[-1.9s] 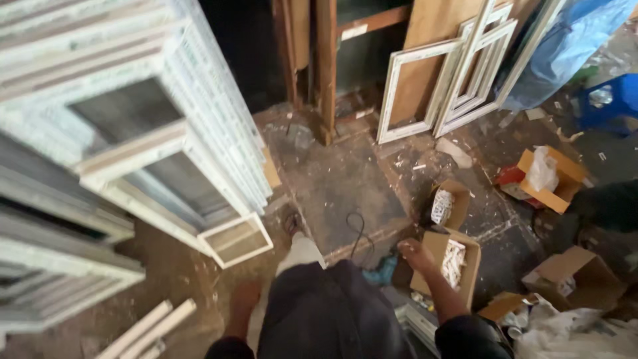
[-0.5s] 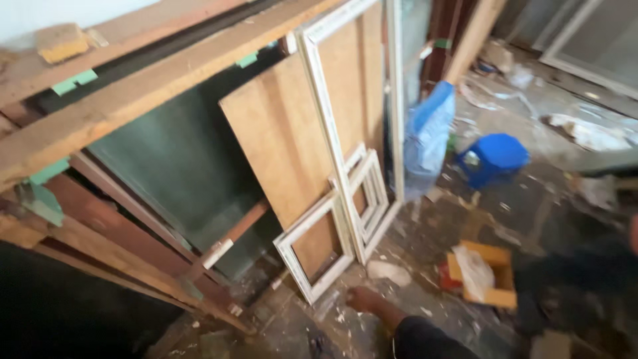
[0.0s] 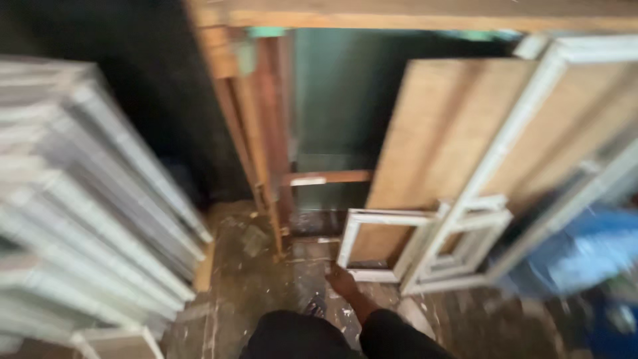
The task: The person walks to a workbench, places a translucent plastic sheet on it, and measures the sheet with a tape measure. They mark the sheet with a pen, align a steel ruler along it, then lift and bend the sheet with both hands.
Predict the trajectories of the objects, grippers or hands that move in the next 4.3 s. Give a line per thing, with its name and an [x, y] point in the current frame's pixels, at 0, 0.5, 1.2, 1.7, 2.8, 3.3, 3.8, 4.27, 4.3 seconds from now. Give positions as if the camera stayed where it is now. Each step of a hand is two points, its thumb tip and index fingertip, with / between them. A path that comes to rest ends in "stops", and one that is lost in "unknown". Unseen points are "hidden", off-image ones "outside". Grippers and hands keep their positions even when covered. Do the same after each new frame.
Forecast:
right hand: [321, 276]/[326, 271] [264, 283]/[277, 273] [217, 323]/[224, 306] outside outside outside outside outside outside

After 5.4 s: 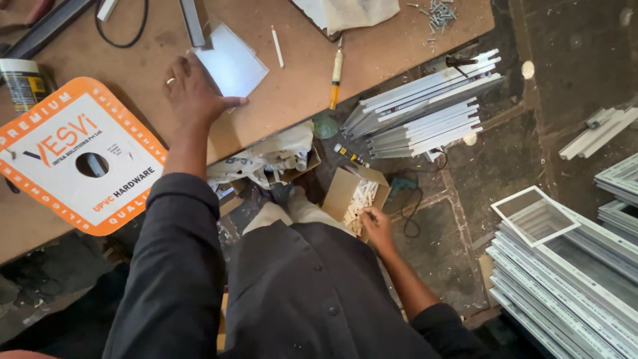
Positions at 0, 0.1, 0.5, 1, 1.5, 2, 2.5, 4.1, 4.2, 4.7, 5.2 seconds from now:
orange and white weatherstrip spool: [85, 158] [85, 158] [85, 158] [85, 158] [68, 165] [44, 191] [62, 184] outside outside outside outside
sealant tube: [24, 84] [24, 84] [24, 84] [24, 84] [24, 84] [24, 84] [24, 84] [24, 84] [24, 84] outside outside
small clear square pane: [230, 64] [226, 59] [222, 56] [219, 64] [218, 71] stops
small clear rectangular pane: hidden hidden hidden hidden hidden hidden [213, 136] [275, 37] stops
left hand: [246, 104]/[185, 49] [247, 104]/[185, 53] [258, 105]/[193, 63] [251, 88]/[210, 53] [163, 97]/[174, 101] [138, 131]/[147, 135] [184, 115]/[192, 119] outside outside [18, 114]/outside [20, 83]/outside
right hand: [356, 206]/[355, 207] [357, 200]/[356, 201] [338, 191]/[339, 192] [292, 168]/[292, 171] [301, 183]/[297, 187] [303, 185]/[299, 187] [267, 168]/[268, 160] [333, 171]/[332, 165] [331, 183]/[330, 177] [313, 271]/[313, 265] [316, 290]/[316, 285]

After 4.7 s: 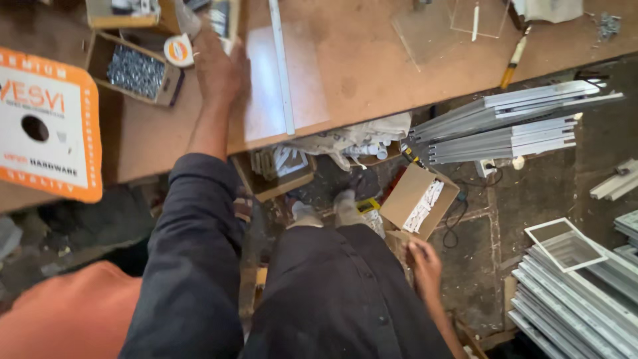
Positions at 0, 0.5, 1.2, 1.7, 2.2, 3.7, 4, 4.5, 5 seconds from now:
white marking pen: [476, 22] [476, 22] [476, 22] [476, 22] [476, 22] [486, 17] [377, 70] [381, 63] [381, 63]
steel ruler: [282, 62] [282, 62] [282, 62] [282, 62] [282, 62] [282, 62] [279, 63] [251, 93] [292, 59]
glass cutter with amber handle: [515, 59] [515, 59] [512, 50] [493, 78] [478, 60] [493, 28] [387, 86] [374, 153] [338, 177]
sealant tube: [223, 20] outside hidden hidden hidden hidden hidden hidden hidden
left hand: [243, 26]/outside outside [285, 197]/[281, 188] [313, 192]/[310, 183] [307, 195]/[305, 187] [300, 167]/[298, 160] [285, 104]/[264, 104] [267, 123]/[253, 125] [312, 97]/[297, 83]
right hand: [414, 247]/[411, 242] [415, 266]/[412, 262] [507, 45]/[539, 23] [508, 55]/[502, 53] [498, 30]/[488, 32] [472, 29]/[483, 19] [381, 91]/[387, 79] [375, 151]/[381, 134] [337, 159]/[334, 150]

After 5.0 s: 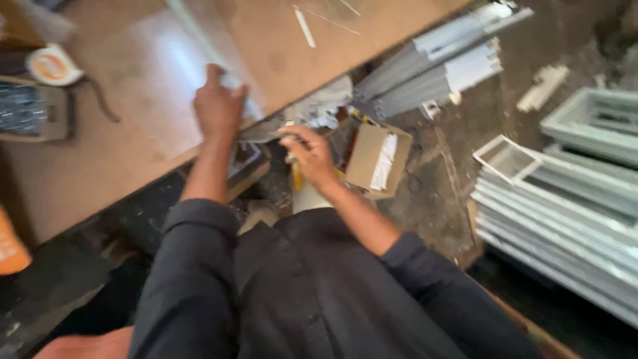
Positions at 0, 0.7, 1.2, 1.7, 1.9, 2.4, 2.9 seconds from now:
yellow and white tape measure: [53, 67] hidden hidden [189, 160] [183, 179] [264, 158] [277, 156]
white marking pen: [304, 27] [303, 28] [314, 46] [266, 66] [261, 53] [284, 141] [272, 126]
steel ruler: [204, 45] [236, 63] [236, 63] [237, 60] [241, 53] [266, 37] [266, 37]
glass cutter with amber handle: [295, 162] [289, 36] stops
left hand: [241, 83]/[219, 71] [76, 66]/[70, 52] unknown
right hand: [288, 143]/[283, 134] [309, 37]/[308, 28] [316, 49]/[308, 36] [254, 93]/[264, 71] [255, 78]/[256, 45] [276, 152]/[278, 144] [274, 170]/[265, 138]

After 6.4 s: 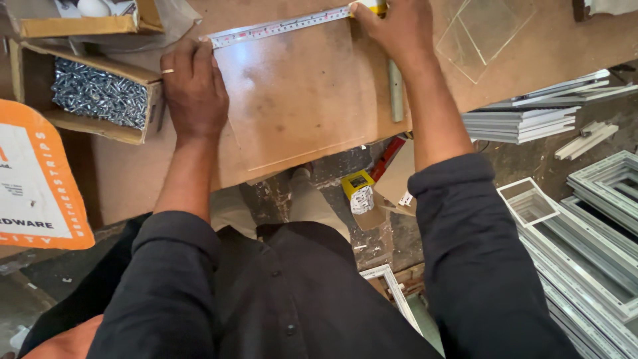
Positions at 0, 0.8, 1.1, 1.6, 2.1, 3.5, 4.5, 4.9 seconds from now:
yellow and white tape measure: [371, 6] [365, 13] [369, 12] [370, 13] [370, 12] [371, 12] [379, 10] [364, 20]
white marking pen: hidden [400, 17] [428, 28] [319, 60] [294, 22] [292, 20] [350, 3] [358, 32]
right hand: [356, 10]/outside [368, 6]/[383, 2] [393, 35]/[409, 14] [311, 57]/[306, 51] [289, 20]/[283, 20] [287, 19]/[284, 22] outside [353, 31]/[368, 4]

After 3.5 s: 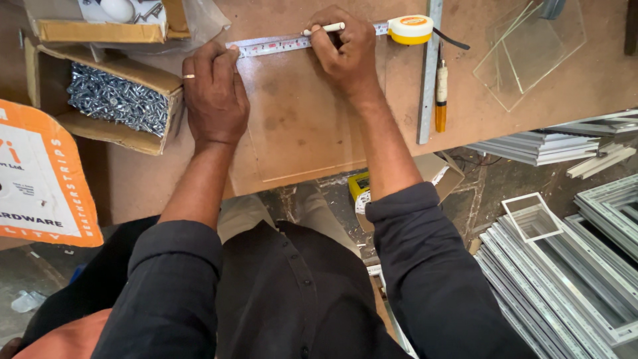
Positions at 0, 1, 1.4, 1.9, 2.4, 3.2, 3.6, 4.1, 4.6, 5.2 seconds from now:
yellow and white tape measure: [411, 29] [420, 28] [402, 35] [388, 104] [385, 123] [375, 122] [394, 116] [388, 119] [397, 133] [397, 122]
white marking pen: [325, 29] [390, 18] [393, 47] [397, 75] [392, 95] [389, 99] [404, 88] [406, 98] [421, 104] [343, 140]
left hand: [233, 66]/[235, 51] [235, 66]/[237, 51] [234, 65]/[235, 48] [253, 131]/[252, 123] [254, 144]/[253, 139] [256, 141]/[253, 132] [258, 141]/[254, 133] [256, 136]/[252, 129] [258, 146]/[253, 140] [258, 143]/[249, 136]
right hand: [319, 27]/[316, 29] [370, 6]/[364, 1] [387, 43]/[408, 18] [375, 105]/[389, 92] [373, 125]/[388, 104] [365, 131]/[387, 101] [387, 116]/[402, 103] [375, 130]/[399, 98] [390, 130]/[404, 114] [332, 135]/[328, 133]

